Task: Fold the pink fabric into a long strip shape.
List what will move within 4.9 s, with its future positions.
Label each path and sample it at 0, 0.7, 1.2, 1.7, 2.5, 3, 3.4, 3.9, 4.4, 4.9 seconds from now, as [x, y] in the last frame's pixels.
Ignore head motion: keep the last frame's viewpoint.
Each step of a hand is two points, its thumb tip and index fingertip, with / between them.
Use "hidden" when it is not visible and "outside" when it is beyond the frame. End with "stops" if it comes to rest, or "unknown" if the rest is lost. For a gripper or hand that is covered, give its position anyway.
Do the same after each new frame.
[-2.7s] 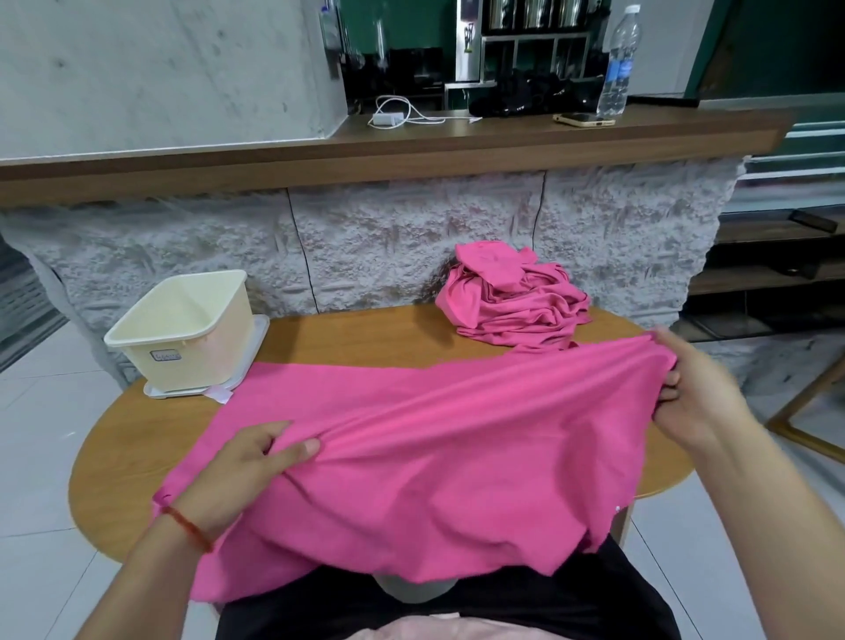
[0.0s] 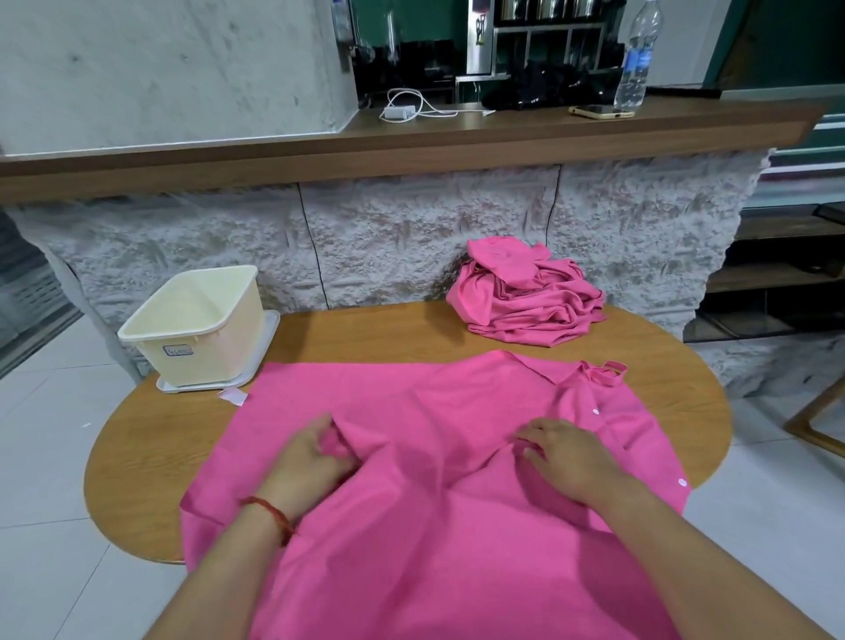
flat pink fabric sheet: [436, 495] [445, 492] [441, 487] [438, 470] [432, 462] [435, 457] [438, 456] stops
left hand: [343, 457]/[348, 417] [258, 444]/[273, 434] [253, 433]/[231, 465] [234, 414]/[245, 400] [251, 409]/[260, 400] [263, 371]/[277, 369] [270, 374]/[271, 384] [269, 365]/[265, 373] stops
right hand: [526, 446]/[512, 436] [557, 429]/[562, 439] [424, 399]/[413, 380] [456, 370]/[452, 369] [457, 398]/[457, 390] [438, 375]/[445, 380] [438, 364]/[438, 363] [443, 377]/[451, 379] [443, 364]/[454, 369] [445, 361]/[456, 368]

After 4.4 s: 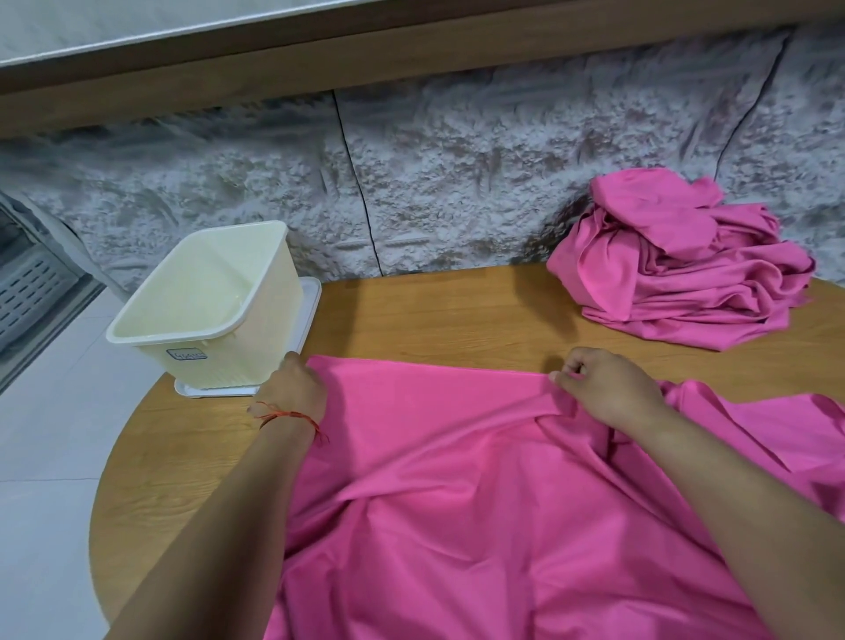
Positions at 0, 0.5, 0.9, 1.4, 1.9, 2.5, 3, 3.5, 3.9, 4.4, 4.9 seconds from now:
flat pink fabric sheet: [554, 528] [553, 532] [551, 529] [560, 546] [573, 541] [578, 513] [587, 512] [591, 514] [590, 509] stops
left hand: [301, 368]/[297, 374] [309, 369]/[301, 369] [302, 372]/[293, 380] [532, 400]/[527, 387] [517, 405]/[510, 377] [521, 407]/[496, 365] [544, 432]/[495, 366] [551, 438]/[495, 366] [547, 443]/[498, 364] [516, 422]/[505, 423] [523, 412]/[510, 422]
right hand: [552, 375]/[570, 384] [555, 371]/[573, 383] [556, 370]/[573, 382] [716, 412]/[694, 404] [844, 473]/outside [810, 395]/[800, 392] outside [820, 369]/[820, 386] [833, 368]/outside [834, 354]/outside outside

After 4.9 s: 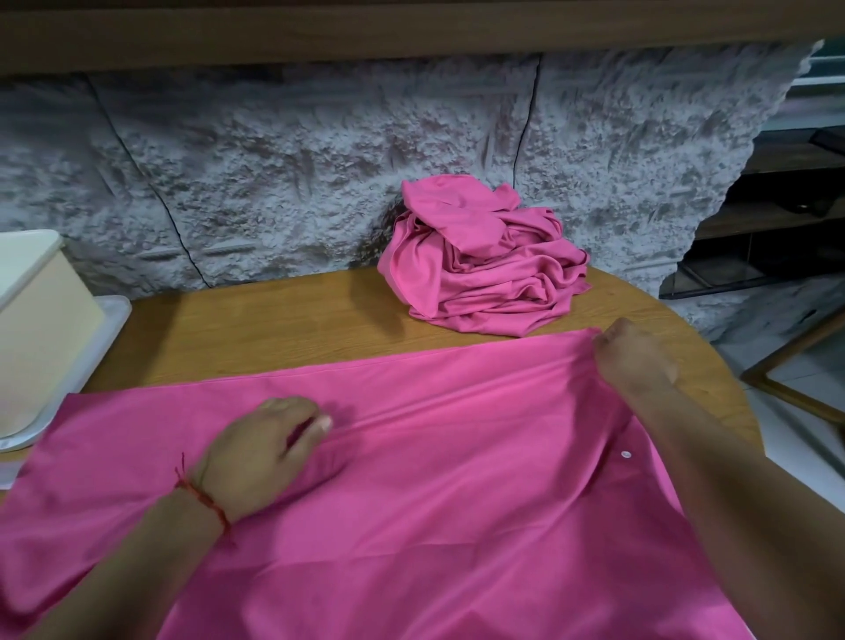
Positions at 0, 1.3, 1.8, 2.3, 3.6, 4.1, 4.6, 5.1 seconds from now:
flat pink fabric sheet: [403, 501] [394, 498] [391, 502] [377, 529] outside [369, 638] outside [394, 619]
left hand: [325, 419]/[319, 431] [291, 357]/[287, 363] [287, 362]/[294, 353] [227, 559]/[229, 537] outside unknown
right hand: [605, 332]/[614, 343] [608, 335]/[619, 341] [607, 327]/[619, 337] [670, 467]/[658, 459] outside outside outside outside

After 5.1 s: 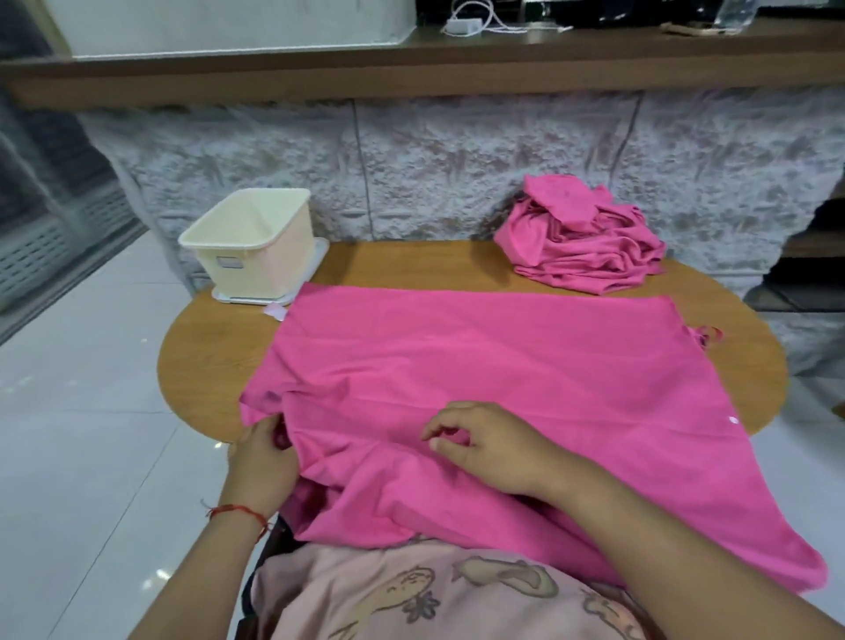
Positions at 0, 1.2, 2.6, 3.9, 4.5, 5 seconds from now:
flat pink fabric sheet: [502, 402] [467, 410] [457, 411] [471, 420] [474, 412] [519, 395]
left hand: [297, 441]/[300, 438] [204, 456]/[223, 477] [174, 475]/[199, 478] [206, 511]/[193, 509] [602, 523]/[594, 516] [715, 594]/[707, 562]
right hand: [433, 439]/[424, 437] [389, 378]/[395, 389] [359, 406]/[363, 422] [409, 483]/[400, 463] [652, 487]/[639, 473] [808, 607]/[811, 570]

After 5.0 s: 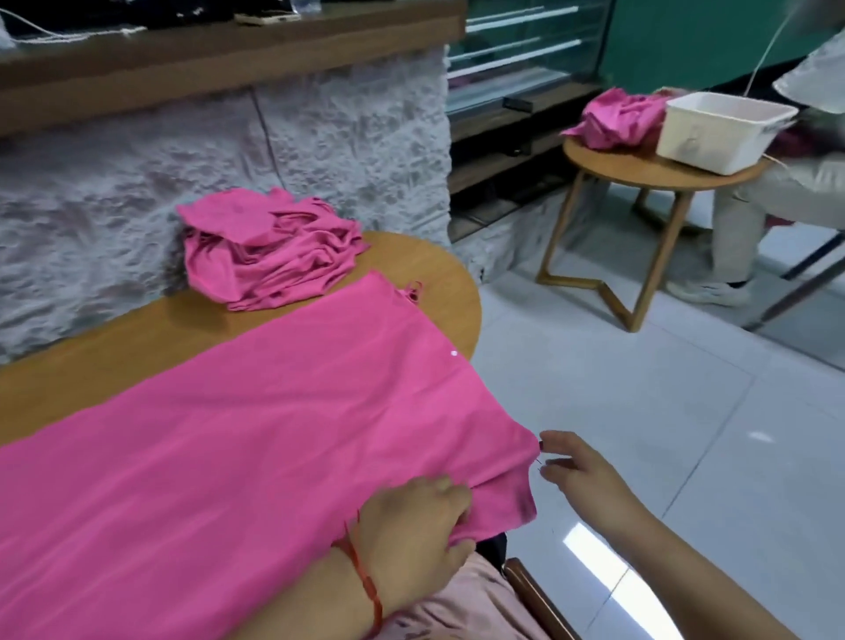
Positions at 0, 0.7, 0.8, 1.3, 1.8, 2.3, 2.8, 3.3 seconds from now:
flat pink fabric sheet: [251, 468] [265, 483] [262, 486] [241, 496] [232, 508] [223, 520] [226, 510] [219, 515]
left hand: [475, 535]/[464, 508] [473, 577]/[436, 536] [419, 571]/[385, 555] outside outside outside outside/[364, 573] unknown
right hand: [542, 470]/[533, 441] [558, 397]/[576, 433] [560, 416]/[587, 441] [557, 433]/[585, 441] [558, 445]/[562, 444] [551, 452]/[526, 434] [411, 639]/[379, 589] [550, 601]/[493, 587]

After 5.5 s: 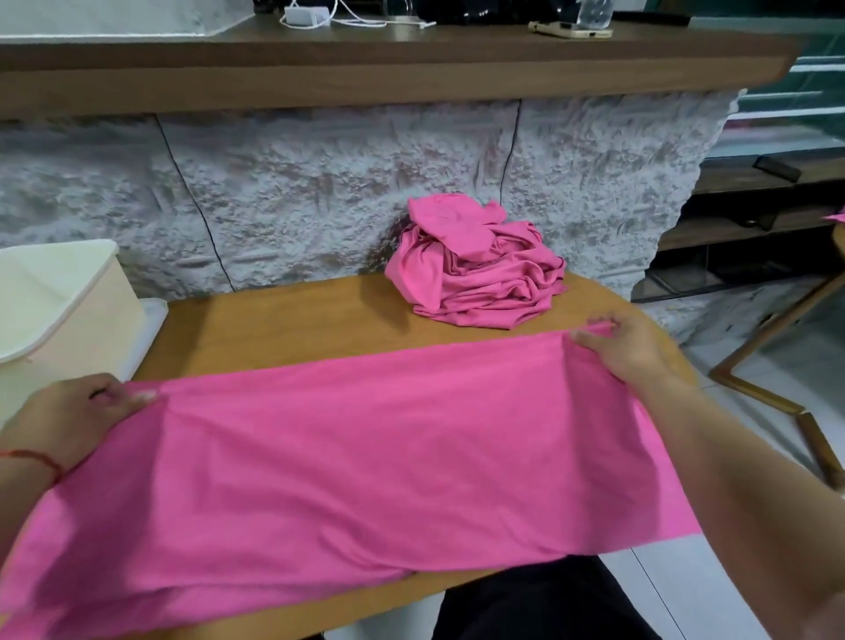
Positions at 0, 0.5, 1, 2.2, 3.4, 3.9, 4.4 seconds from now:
flat pink fabric sheet: [376, 468] [383, 465] [387, 459] [396, 438] [389, 433] stops
right hand: [568, 334]/[584, 327] [590, 334]/[588, 328] [586, 337]/[583, 330] [580, 323]/[579, 324] [514, 448]/[510, 400] [528, 423]/[521, 384] [470, 381]/[461, 348]

